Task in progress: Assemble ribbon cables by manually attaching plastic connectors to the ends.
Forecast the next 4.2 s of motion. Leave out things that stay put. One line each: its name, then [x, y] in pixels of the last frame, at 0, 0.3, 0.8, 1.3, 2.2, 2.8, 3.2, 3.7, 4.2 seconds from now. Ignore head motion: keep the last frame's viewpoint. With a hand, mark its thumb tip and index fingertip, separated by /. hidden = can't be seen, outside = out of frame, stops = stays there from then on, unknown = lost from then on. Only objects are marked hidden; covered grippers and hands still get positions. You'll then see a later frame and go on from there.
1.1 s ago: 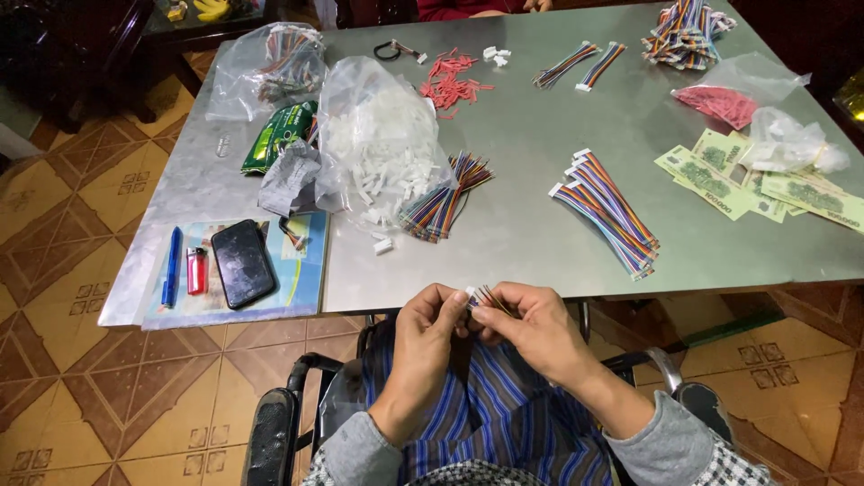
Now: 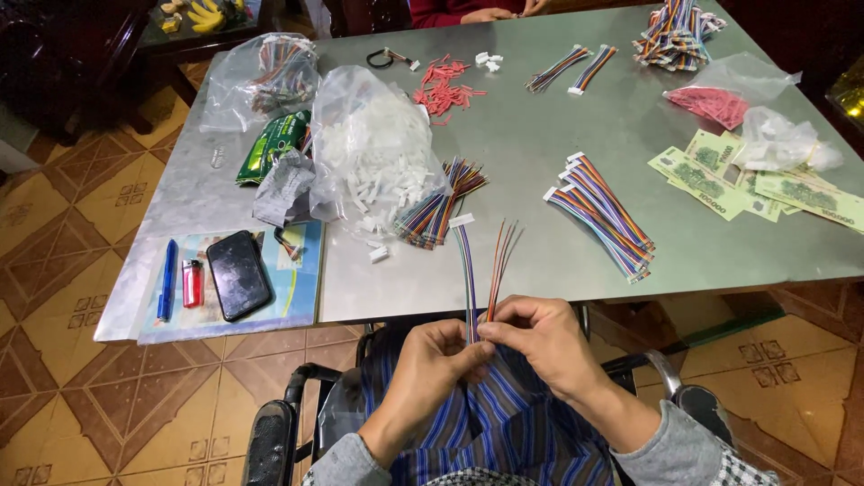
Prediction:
rainbow ribbon cable with white connectors: [482, 286] [486, 314] [504, 361] [501, 383] [520, 371] [523, 374] [522, 373] [521, 373] [526, 382]
left hand: [493, 343]/[475, 361] [498, 373]/[485, 381] [482, 346]/[456, 304] [483, 314]/[476, 326] [453, 309]/[451, 294] [457, 308]/[455, 292] [460, 309]/[458, 292] [463, 308]/[465, 298] [471, 321]/[472, 304]
right hand: [479, 329]/[490, 337] [490, 302]/[496, 306] [490, 310]/[508, 319] [477, 336]/[500, 345] [484, 314]/[483, 322] [476, 320]/[473, 327] [478, 317]/[475, 325] [481, 314]/[478, 323] [489, 316]/[489, 328]

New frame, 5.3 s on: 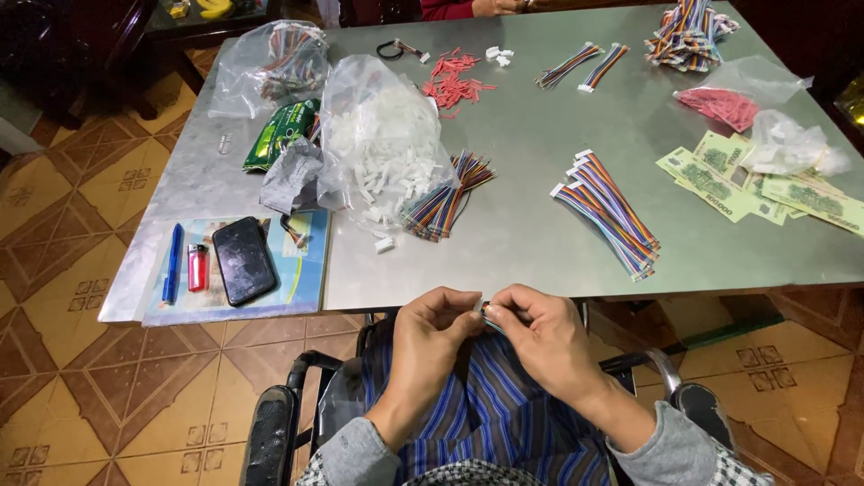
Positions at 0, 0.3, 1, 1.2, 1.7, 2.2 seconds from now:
rainbow ribbon cable with white connectors: [497, 327] [497, 327] [518, 341] [508, 321] [566, 219] [561, 213]
left hand: [481, 314]/[481, 303] [477, 303]/[485, 316] [463, 292]/[461, 317] [450, 277]/[454, 293] [450, 228]/[433, 216] [470, 245]/[463, 234]
right hand: [488, 308]/[491, 320] [486, 311]/[487, 326] [482, 315]/[489, 332] [517, 327]/[518, 334] [568, 240]/[579, 231] [561, 235]/[559, 234]

